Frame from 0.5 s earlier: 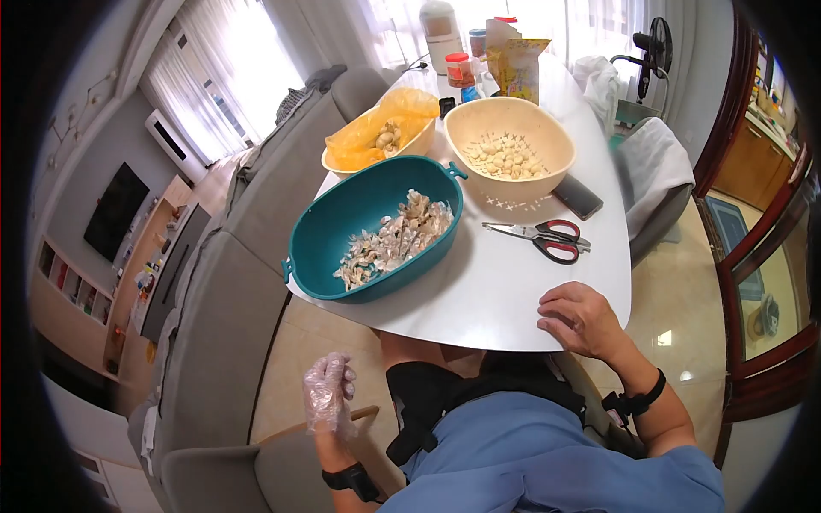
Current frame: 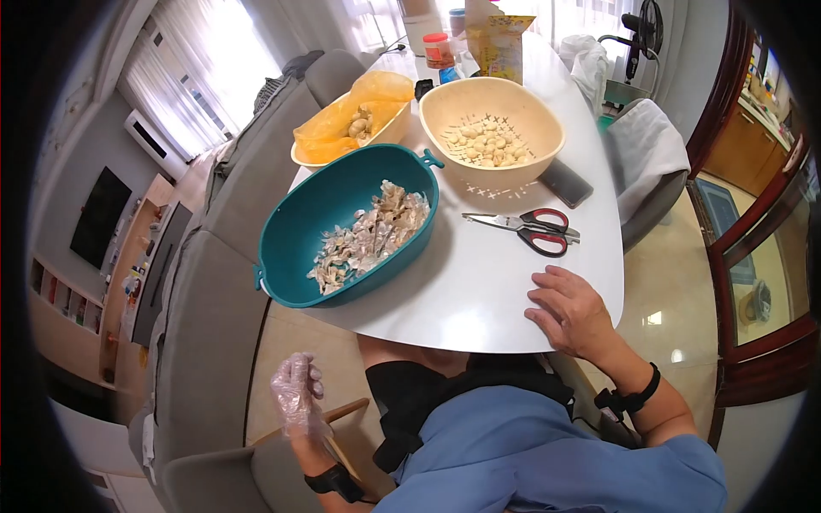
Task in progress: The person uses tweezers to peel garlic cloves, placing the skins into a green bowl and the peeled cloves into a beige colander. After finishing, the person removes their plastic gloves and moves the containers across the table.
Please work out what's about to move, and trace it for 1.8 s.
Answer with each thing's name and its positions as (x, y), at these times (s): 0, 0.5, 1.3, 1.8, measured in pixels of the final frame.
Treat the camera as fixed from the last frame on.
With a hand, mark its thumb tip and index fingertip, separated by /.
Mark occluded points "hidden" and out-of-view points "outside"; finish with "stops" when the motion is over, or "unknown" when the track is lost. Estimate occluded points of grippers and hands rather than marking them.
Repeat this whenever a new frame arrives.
gray upholstered dining chair: (577, 389) (577, 389) (588, 443) (592, 472)
left hand: (301, 354)/(312, 358) (311, 314)/(317, 322) (357, 331)/(354, 336) (312, 319)/(315, 329)
right hand: (533, 314)/(537, 296) (533, 312)/(535, 291) (539, 301)/(536, 286) (673, 433)/(703, 409)

